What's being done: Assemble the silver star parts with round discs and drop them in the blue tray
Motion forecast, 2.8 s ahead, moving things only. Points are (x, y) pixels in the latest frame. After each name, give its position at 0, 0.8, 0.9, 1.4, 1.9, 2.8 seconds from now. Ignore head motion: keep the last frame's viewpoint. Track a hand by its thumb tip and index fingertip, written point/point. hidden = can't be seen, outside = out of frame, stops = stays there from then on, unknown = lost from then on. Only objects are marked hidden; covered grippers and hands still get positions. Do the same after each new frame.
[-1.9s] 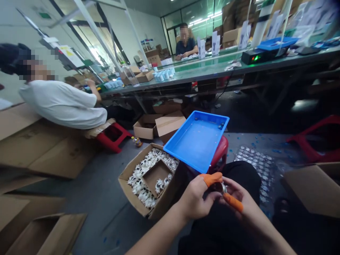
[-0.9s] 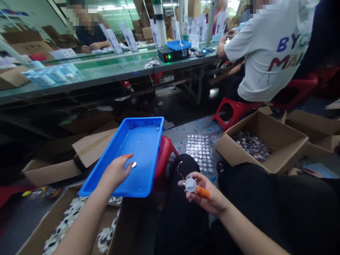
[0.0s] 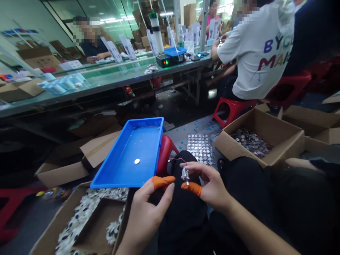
silver star part with wires: (185, 174) (181, 180) (181, 180) (179, 180) (189, 176) (199, 177)
left hand: (172, 187)/(172, 180) (178, 188)/(176, 182) (178, 188)/(177, 182) (176, 184)/(174, 177) (178, 187)/(176, 176) (194, 185)/(190, 174)
right hand: (185, 190)/(186, 170) (187, 187)/(180, 177) (187, 187)/(180, 177) (188, 185)/(180, 179) (190, 188)/(190, 171) (198, 182)/(200, 174)

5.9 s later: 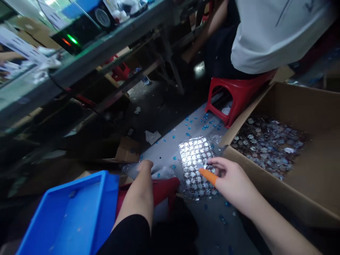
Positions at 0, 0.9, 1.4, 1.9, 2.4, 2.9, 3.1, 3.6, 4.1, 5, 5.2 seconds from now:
silver star part with wires: (210, 169) (213, 206) (198, 199) (193, 200) (196, 197) (198, 210) (198, 207) (201, 210) (201, 211) (202, 204) (201, 206)
white tissue strip: hidden (171, 196) (182, 191) (184, 198) (184, 187) (191, 219) (191, 216) (196, 220) (195, 218) (193, 181) (192, 184)
left hand: (154, 158)/(150, 157) (163, 204)/(160, 186) (174, 197)/(172, 186) (179, 201)/(178, 190) (188, 205)/(185, 192) (190, 215)/(188, 217) (191, 211)/(190, 213) (196, 220)/(189, 211) (195, 217)/(191, 216) (190, 208)/(183, 195) (190, 203)/(187, 189)
right hand: (205, 171)/(207, 163) (209, 228)/(204, 189) (198, 218)/(196, 186) (191, 219)/(191, 186) (192, 220)/(193, 184) (198, 231)/(197, 196) (199, 227)/(196, 194) (202, 229)/(199, 195) (203, 231)/(200, 197) (197, 227)/(198, 193) (198, 221)/(196, 199)

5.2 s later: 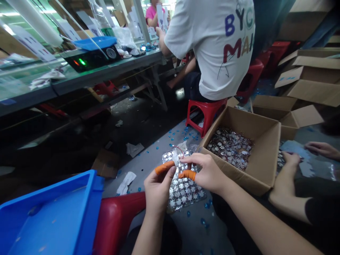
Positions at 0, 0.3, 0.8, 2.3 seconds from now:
silver star part with wires: (181, 166) (179, 166) (179, 165) (187, 150)
white tissue strip: (176, 159) (175, 157) (175, 161) (164, 161)
left hand: (175, 169)/(172, 164) (174, 168)/(171, 163) (175, 167)/(171, 163) (163, 165)/(157, 163)
right hand: (180, 174)/(178, 162) (181, 170)/(177, 162) (182, 169)/(177, 162) (185, 156)/(184, 146)

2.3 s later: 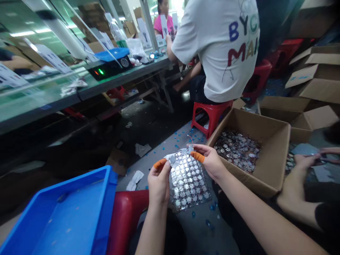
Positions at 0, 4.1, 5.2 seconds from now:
silver star part with wires: (191, 149) (181, 145) (196, 140)
white tissue strip: (171, 159) (157, 164) (157, 164)
left hand: (169, 162)/(164, 161) (160, 133)/(158, 132) (182, 147)/(172, 133)
right hand: (189, 155)/(189, 146) (185, 146)/(184, 144) (203, 139)/(194, 135)

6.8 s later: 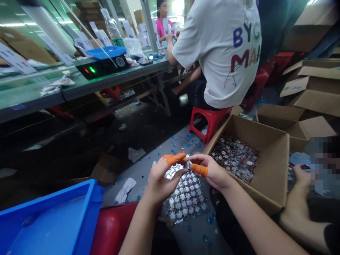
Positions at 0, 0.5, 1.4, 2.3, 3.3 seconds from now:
silver star part with wires: (189, 164) (191, 164) (183, 178) (165, 204) (163, 241)
left hand: (185, 171)/(185, 156) (188, 169)/(188, 159) outside outside outside/(160, 239)
right hand: (190, 167)/(187, 160) (194, 165)/(191, 161) (189, 175)/(180, 176) (172, 207)/(167, 197) (168, 249)/(158, 232)

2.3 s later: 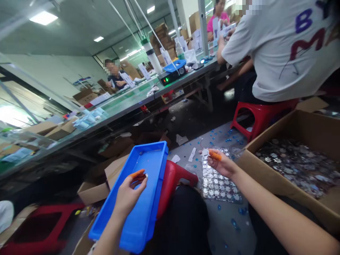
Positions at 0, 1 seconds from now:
silver star part with wires: (206, 154) (204, 166)
left hand: (149, 179)/(145, 172) (202, 173)/(203, 162)
right hand: (210, 155)/(207, 152) (206, 168)/(201, 165)

